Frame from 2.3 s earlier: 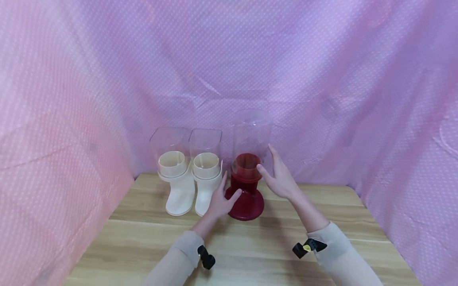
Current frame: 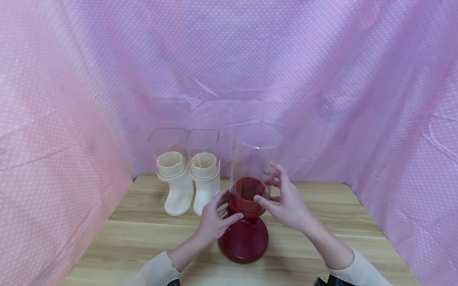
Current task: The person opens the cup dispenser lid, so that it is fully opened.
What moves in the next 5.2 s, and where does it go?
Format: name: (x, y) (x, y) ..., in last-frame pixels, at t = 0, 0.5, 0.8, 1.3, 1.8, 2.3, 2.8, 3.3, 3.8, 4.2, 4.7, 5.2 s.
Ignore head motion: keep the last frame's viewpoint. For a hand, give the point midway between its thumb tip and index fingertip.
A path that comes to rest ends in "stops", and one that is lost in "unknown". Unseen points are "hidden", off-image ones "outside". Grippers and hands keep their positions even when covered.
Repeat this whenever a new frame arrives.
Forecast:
right hand: (261, 182) (259, 188) (259, 190) (256, 198) (256, 191) (266, 190) (261, 174) (263, 142) (254, 158) (255, 154) (258, 152) (259, 153)

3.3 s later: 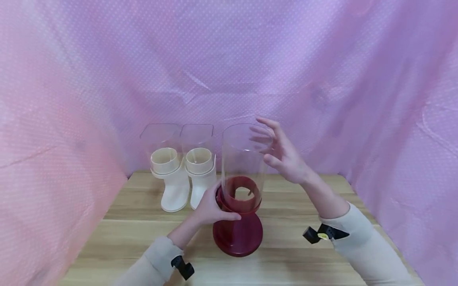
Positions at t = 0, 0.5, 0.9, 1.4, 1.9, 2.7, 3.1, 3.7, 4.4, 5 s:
clear round dispenser lid: (245, 165) (245, 166) (246, 166) (249, 165) (250, 166) (299, 128) (295, 139) (288, 161) (280, 172) (279, 175)
right hand: (257, 137) (248, 153) (249, 149) (252, 147) (253, 148) (305, 106) (300, 122) (291, 143) (283, 158) (284, 158)

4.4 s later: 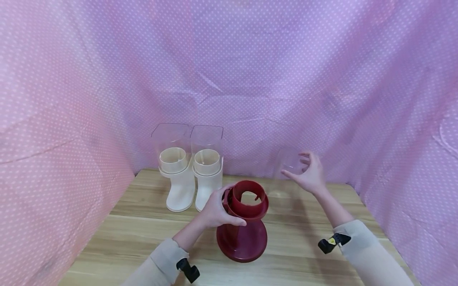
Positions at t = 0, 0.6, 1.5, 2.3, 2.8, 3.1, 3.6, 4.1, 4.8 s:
dark red cup dispenser base: (243, 221) (246, 222) (246, 215) (243, 218) (243, 214) (243, 215) (245, 202) (248, 188) (250, 184)
left hand: (244, 204) (240, 201) (234, 199) (246, 186) (247, 184) (250, 185) (252, 173) (253, 162) (254, 157)

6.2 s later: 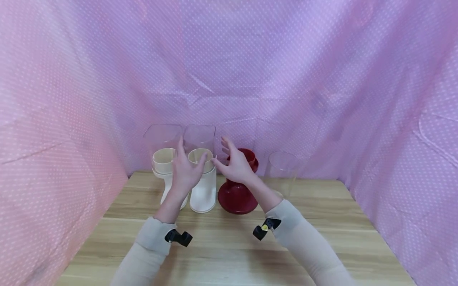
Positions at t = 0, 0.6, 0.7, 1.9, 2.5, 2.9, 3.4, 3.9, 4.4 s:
cream cup dispenser base: (203, 181) (206, 186) (213, 190) (246, 222) stops
clear flat-backed dispenser lid: (200, 147) (208, 147) (215, 149) (251, 184) (250, 182) (250, 183) stops
left hand: (191, 144) (198, 145) (202, 148) (238, 190) (231, 176) (234, 184) (233, 189) (238, 200) (238, 196)
right hand: (215, 149) (219, 150) (226, 152) (264, 191) (268, 180) (261, 179) (263, 181) (258, 179) (272, 179)

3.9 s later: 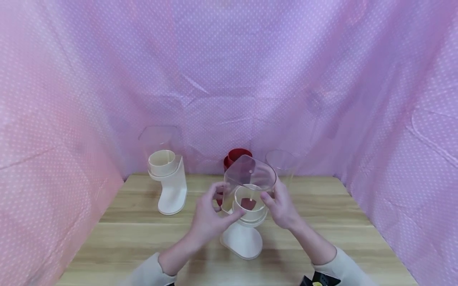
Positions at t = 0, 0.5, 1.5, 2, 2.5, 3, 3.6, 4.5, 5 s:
clear flat-backed dispenser lid: (249, 186) (249, 186) (247, 185) (246, 183) (246, 183) (246, 183) (246, 183) (246, 182) (247, 174)
left hand: (237, 201) (236, 197) (240, 209) (239, 209) (238, 208) (236, 208) (237, 210) (238, 204) (238, 208)
right hand: (256, 179) (270, 179) (244, 153) (236, 166) (231, 176) (231, 177) (231, 180) (238, 177) (238, 169)

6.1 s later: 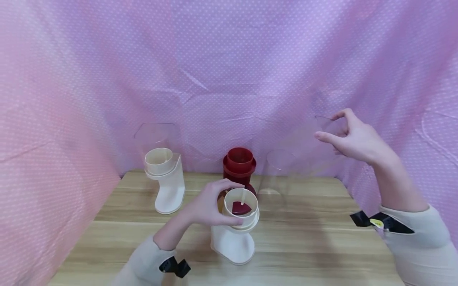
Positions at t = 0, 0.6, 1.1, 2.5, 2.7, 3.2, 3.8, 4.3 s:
cream cup dispenser base: (237, 226) (233, 229) (230, 225) (228, 225) (225, 221) (203, 192) (203, 180) (203, 180)
clear flat-backed dispenser lid: (313, 145) (326, 145) (328, 148) (305, 191) stops
left hand: (242, 207) (242, 206) (236, 201) (235, 203) (230, 197) (208, 169) (203, 157) (202, 155)
right hand: (325, 125) (344, 122) (345, 128) (306, 171) (310, 173) stops

